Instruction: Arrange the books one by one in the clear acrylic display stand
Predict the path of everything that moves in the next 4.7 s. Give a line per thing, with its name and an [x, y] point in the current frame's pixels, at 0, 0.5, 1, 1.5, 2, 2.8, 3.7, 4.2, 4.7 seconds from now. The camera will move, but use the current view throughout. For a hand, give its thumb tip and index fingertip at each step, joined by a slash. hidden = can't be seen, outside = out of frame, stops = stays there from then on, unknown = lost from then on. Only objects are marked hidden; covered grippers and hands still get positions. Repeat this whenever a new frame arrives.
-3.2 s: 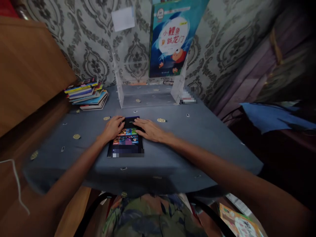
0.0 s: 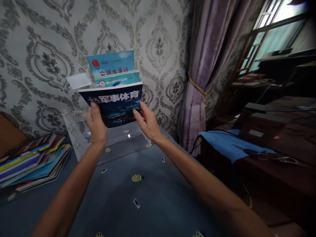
dark blue book with tank cover: [117, 107] [125, 112] [127, 118] stops
right hand: [134, 110]/[129, 100] [139, 113]/[136, 108] [142, 118]/[140, 110] [143, 118]/[139, 117] [143, 115]/[139, 115] [144, 115]/[137, 112] [144, 114]/[139, 112] [145, 114]/[140, 113] [142, 120]/[138, 120]

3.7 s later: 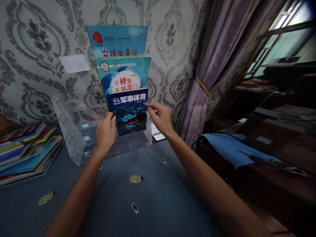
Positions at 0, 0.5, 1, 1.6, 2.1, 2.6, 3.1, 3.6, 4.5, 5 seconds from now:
magenta and black book with purple starburst cover: [21, 134] [21, 134] [21, 134] [21, 134] [21, 134] [8, 140] [1, 156] [43, 232] [119, 214] [120, 210]
left hand: [114, 117]/[117, 118] [116, 119]/[116, 119] [118, 121]/[117, 125] [115, 123]/[116, 126] [32, 132]/[35, 133] [27, 139]/[20, 141] [10, 171]/[18, 158] outside outside/[117, 233] [93, 206]/[105, 186]
right hand: [149, 109]/[142, 106] [150, 109]/[143, 107] [145, 116]/[140, 115] [145, 116]/[140, 116] [133, 121]/[129, 122] [106, 181]/[102, 186] [106, 189]/[103, 195] [107, 189]/[104, 192] [123, 183]/[117, 175] [130, 173]/[125, 171]

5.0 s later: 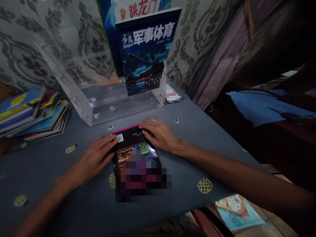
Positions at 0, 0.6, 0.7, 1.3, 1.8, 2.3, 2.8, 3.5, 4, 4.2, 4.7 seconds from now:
magenta and black book with purple starburst cover: [136, 158] [135, 158] [135, 158] [136, 154] [133, 144] [131, 148] [130, 149] [140, 183] [138, 216] [126, 143] [130, 149]
left hand: [113, 155]/[120, 141] [138, 137]/[144, 129] [141, 141]/[147, 135] [159, 182]/[161, 162] [151, 168]/[158, 158] [152, 174]/[155, 168] [109, 189]/[124, 176] outside/[133, 220] outside/[112, 222] [91, 154]/[108, 153] [112, 147]/[106, 159]
right hand: [143, 131]/[138, 130] [147, 124]/[139, 118] [147, 125]/[139, 118] [147, 126]/[140, 119] [145, 128]/[138, 126] [165, 166]/[154, 165] [162, 167]/[153, 166] [177, 233]/[161, 209] [180, 219]/[160, 202] [151, 149]/[152, 154] [146, 144]/[156, 152]

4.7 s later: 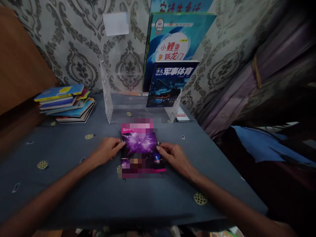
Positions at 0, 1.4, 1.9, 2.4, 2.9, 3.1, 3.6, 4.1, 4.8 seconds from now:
magenta and black book with purple starburst cover: [141, 147] [140, 148] [142, 147] [141, 149] [141, 149] [138, 149] [125, 145] [127, 143] [128, 147]
left hand: [127, 142]/[118, 151] [144, 142]/[150, 136] [150, 176]/[166, 173] [125, 158]/[132, 144] [130, 159]/[131, 148] [127, 151]/[128, 144] [140, 155]/[136, 144] [140, 149]/[139, 146] [120, 148]/[123, 139]
right hand: [156, 146]/[162, 156] [152, 135]/[145, 129] [152, 135]/[145, 129] [150, 160]/[145, 142] [148, 140]/[146, 131] [149, 136]/[147, 131] [154, 136]/[149, 137] [158, 131]/[152, 132] [150, 139]/[144, 137]

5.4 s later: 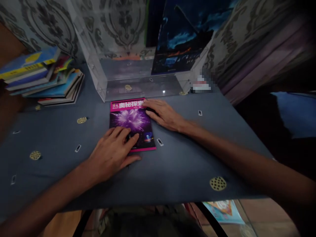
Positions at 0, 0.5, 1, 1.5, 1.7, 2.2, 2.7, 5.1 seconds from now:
magenta and black book with purple starburst cover: [131, 124] [132, 125] [131, 126] [131, 125] [131, 125] [130, 125] [130, 126] [140, 95]
left hand: [138, 150]/[136, 134] [138, 148]/[143, 142] [133, 152]/[140, 146] [117, 144]/[116, 145] [120, 137]/[116, 137] [120, 119]/[118, 106] [117, 117]/[116, 107] unknown
right hand: [146, 112]/[139, 107] [160, 131]/[147, 127] [152, 155]/[146, 155] [150, 143]/[145, 143] [144, 124]/[138, 122] [140, 118]/[138, 105] [147, 155]/[139, 120] [177, 114]/[171, 108]

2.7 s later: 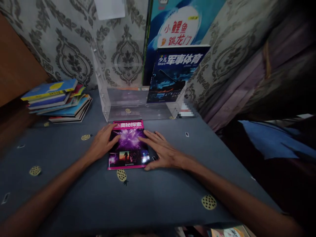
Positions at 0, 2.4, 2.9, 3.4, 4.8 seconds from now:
magenta and black book with purple starburst cover: [129, 144] [139, 119] [139, 119] [159, 102] [169, 77]
right hand: [143, 172]/[137, 138] [167, 135]/[161, 130] [166, 135]/[162, 130] [178, 118]/[174, 112] [188, 82]/[187, 74]

